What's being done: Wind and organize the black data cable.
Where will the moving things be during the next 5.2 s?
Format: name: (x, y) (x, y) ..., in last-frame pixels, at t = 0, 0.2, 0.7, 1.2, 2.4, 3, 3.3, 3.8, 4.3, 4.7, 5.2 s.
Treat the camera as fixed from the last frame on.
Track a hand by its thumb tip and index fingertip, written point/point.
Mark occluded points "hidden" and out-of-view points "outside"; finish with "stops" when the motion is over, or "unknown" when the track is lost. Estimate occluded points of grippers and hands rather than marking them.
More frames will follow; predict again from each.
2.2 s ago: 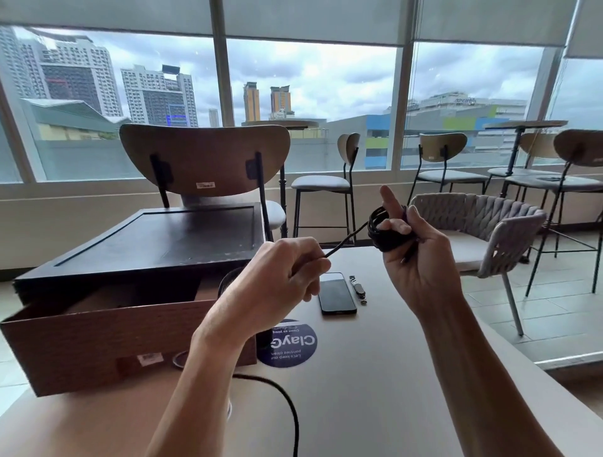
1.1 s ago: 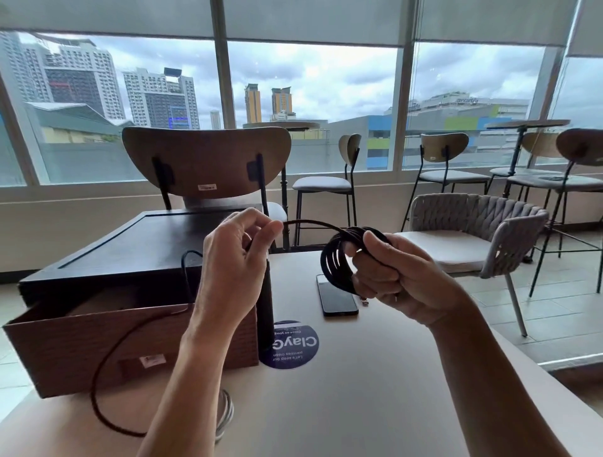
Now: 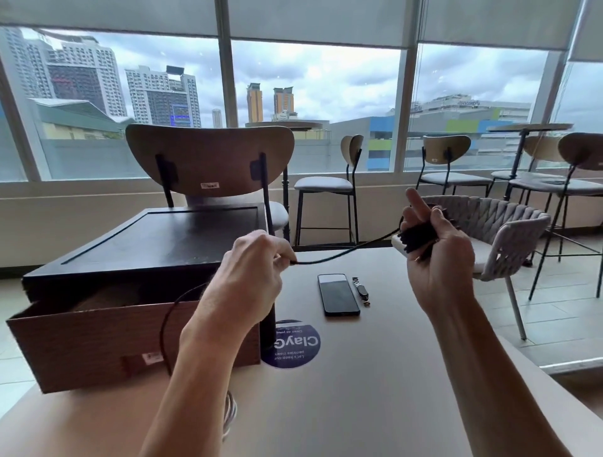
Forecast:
black data cable: (418, 236) (417, 227) (343, 263) (344, 255) (382, 234) (327, 267) (336, 257) (332, 257) (305, 267) (328, 275) (313, 268)
left hand: (288, 256)/(299, 255) (318, 273)/(317, 281) (289, 213)/(273, 225) (273, 237)/(278, 247) (350, 259)/(333, 286) (196, 163)/(267, 182) (314, 246)/(314, 225) (304, 233)/(329, 242) (289, 236)/(306, 258) (319, 233)/(323, 260) (307, 226)/(307, 253)
right hand: (430, 213)/(414, 199) (410, 213)/(403, 208) (331, 256)/(330, 267) (344, 243)/(345, 254) (367, 230)/(361, 238) (322, 259)/(339, 277) (345, 237)/(335, 251) (337, 232)/(326, 244) (312, 249)/(311, 241) (343, 232)/(334, 245) (375, 323)/(380, 316)

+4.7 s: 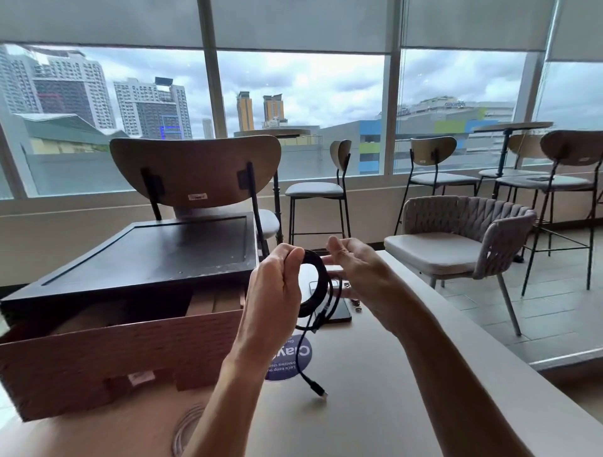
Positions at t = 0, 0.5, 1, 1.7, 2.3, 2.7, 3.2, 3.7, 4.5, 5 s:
black data cable: (314, 285) (299, 278) (304, 283) (310, 281) (323, 290) (326, 289) (314, 285) (317, 292) (268, 257) (293, 267)
left hand: (302, 244)/(307, 270) (288, 237)/(290, 264) (291, 239)/(297, 269) (285, 242)/(312, 265) (316, 247)/(314, 274) (315, 249)/(322, 274) (301, 246)/(310, 269) (314, 271)/(312, 272) (237, 237)/(238, 244) (276, 246)/(273, 252)
right hand: (327, 240)/(320, 253) (364, 330)/(369, 323) (388, 245)/(380, 248) (355, 268)/(348, 273) (336, 259)/(324, 260) (335, 270)/(328, 282) (311, 261)/(299, 278) (315, 267)/(307, 285) (291, 274)/(261, 261) (298, 255)/(277, 268)

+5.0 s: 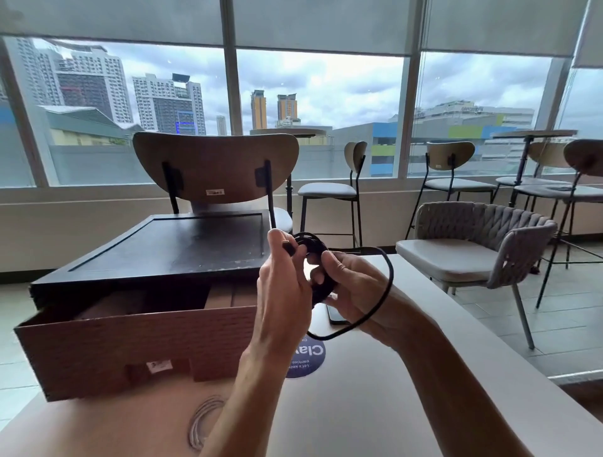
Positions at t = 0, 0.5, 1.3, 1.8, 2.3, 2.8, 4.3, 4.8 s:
black data cable: (316, 266) (353, 271) (362, 240) (327, 260) (343, 269) (382, 241) (355, 247) (345, 250)
left hand: (299, 244)/(297, 250) (180, 221)/(178, 229) (277, 247)/(285, 247) (295, 230)/(299, 208) (336, 242)/(342, 231) (336, 238)/(340, 222) (273, 232)/(299, 243) (313, 243)/(327, 255)
right hand: (320, 254)/(299, 266) (362, 258)/(358, 268) (375, 229)/(366, 233) (338, 243)/(325, 255) (348, 232)/(331, 246) (398, 222)/(395, 229) (364, 230)/(357, 241) (364, 229)/(348, 241)

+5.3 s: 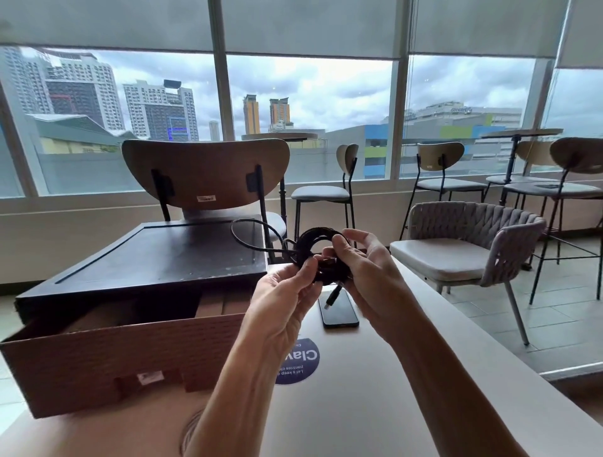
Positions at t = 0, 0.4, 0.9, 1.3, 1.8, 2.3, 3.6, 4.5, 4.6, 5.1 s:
black data cable: (320, 255) (313, 256) (314, 257) (307, 258) (284, 272) (299, 259) (288, 264) (279, 272) (285, 273) (323, 277)
left hand: (319, 263)/(321, 262) (312, 266)/(313, 265) (317, 262)/(317, 260) (313, 264)/(320, 260) (279, 269)/(282, 273) (297, 257)/(307, 257) (254, 240)/(282, 265) (252, 247)/(279, 253) (258, 246)/(282, 256) (297, 246)/(317, 249)
right hand: (335, 239)/(335, 233) (324, 267)/(315, 253) (336, 246)/(333, 266) (316, 264)/(308, 261) (315, 264)/(316, 272) (320, 260)/(326, 270) (338, 232)/(342, 261) (392, 237)/(403, 240) (367, 236)/(375, 238) (349, 259)/(330, 265)

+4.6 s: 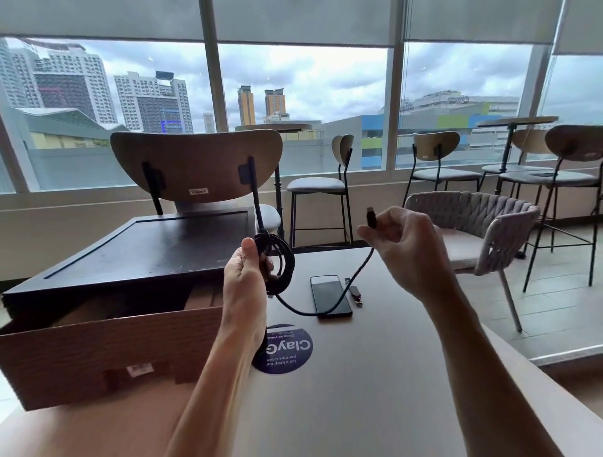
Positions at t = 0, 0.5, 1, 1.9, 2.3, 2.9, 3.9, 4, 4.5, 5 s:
black data cable: (274, 264) (313, 267) (312, 272) (326, 274) (325, 283) (327, 273) (328, 249) (325, 249) (318, 251) (299, 251)
left hand: (247, 238)/(272, 247) (286, 237)/(307, 240) (286, 238)/(295, 245) (323, 259)/(320, 251) (313, 262)/(314, 261) (278, 264)/(280, 245) (292, 255)/(301, 256) (286, 252)/(297, 253) (298, 256)/(321, 255) (296, 247)/(300, 248)
right hand: (357, 226)/(364, 227) (339, 249)/(320, 256) (306, 262)/(300, 271) (317, 257)/(308, 273) (318, 264)/(312, 280) (328, 256)/(327, 267) (335, 237)/(319, 233) (336, 238)/(320, 236) (329, 239)/(317, 240) (309, 250)/(312, 248)

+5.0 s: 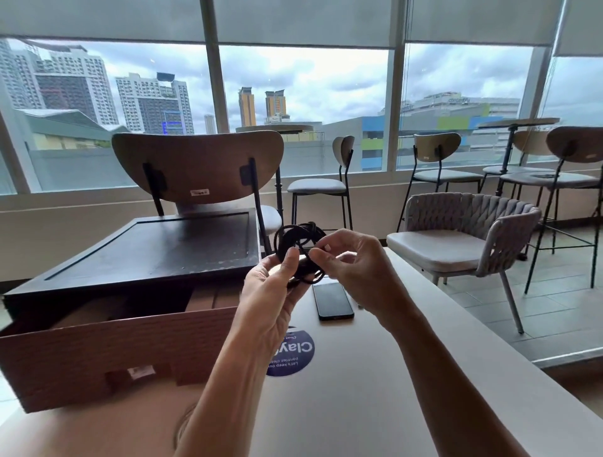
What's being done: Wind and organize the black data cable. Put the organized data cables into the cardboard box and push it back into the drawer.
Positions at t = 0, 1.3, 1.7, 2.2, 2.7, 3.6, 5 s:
black data cable: (301, 253) (292, 260) (284, 340) (299, 400) (295, 408) stops
coiled white cable: (184, 425) (184, 425) (184, 425) (225, 453) stops
reddish-brown drawer: (122, 356) (122, 356) (122, 356) (122, 356) (143, 352) (98, 416) (125, 399)
small cardboard box: (93, 311) (93, 311) (93, 311) (93, 311) (93, 311) (93, 311) (109, 322)
left hand: (298, 249)/(303, 250) (274, 267)/(279, 266) (214, 374)/(206, 383) (206, 434)/(205, 427) (85, 302)/(84, 301) (75, 359)/(56, 383) (69, 297)/(63, 313)
right hand: (312, 251)/(314, 250) (302, 256)/(295, 254) (287, 332)/(287, 343) (296, 375)/(310, 384) (198, 299)/(199, 283) (160, 277)/(160, 275) (164, 274)/(162, 280)

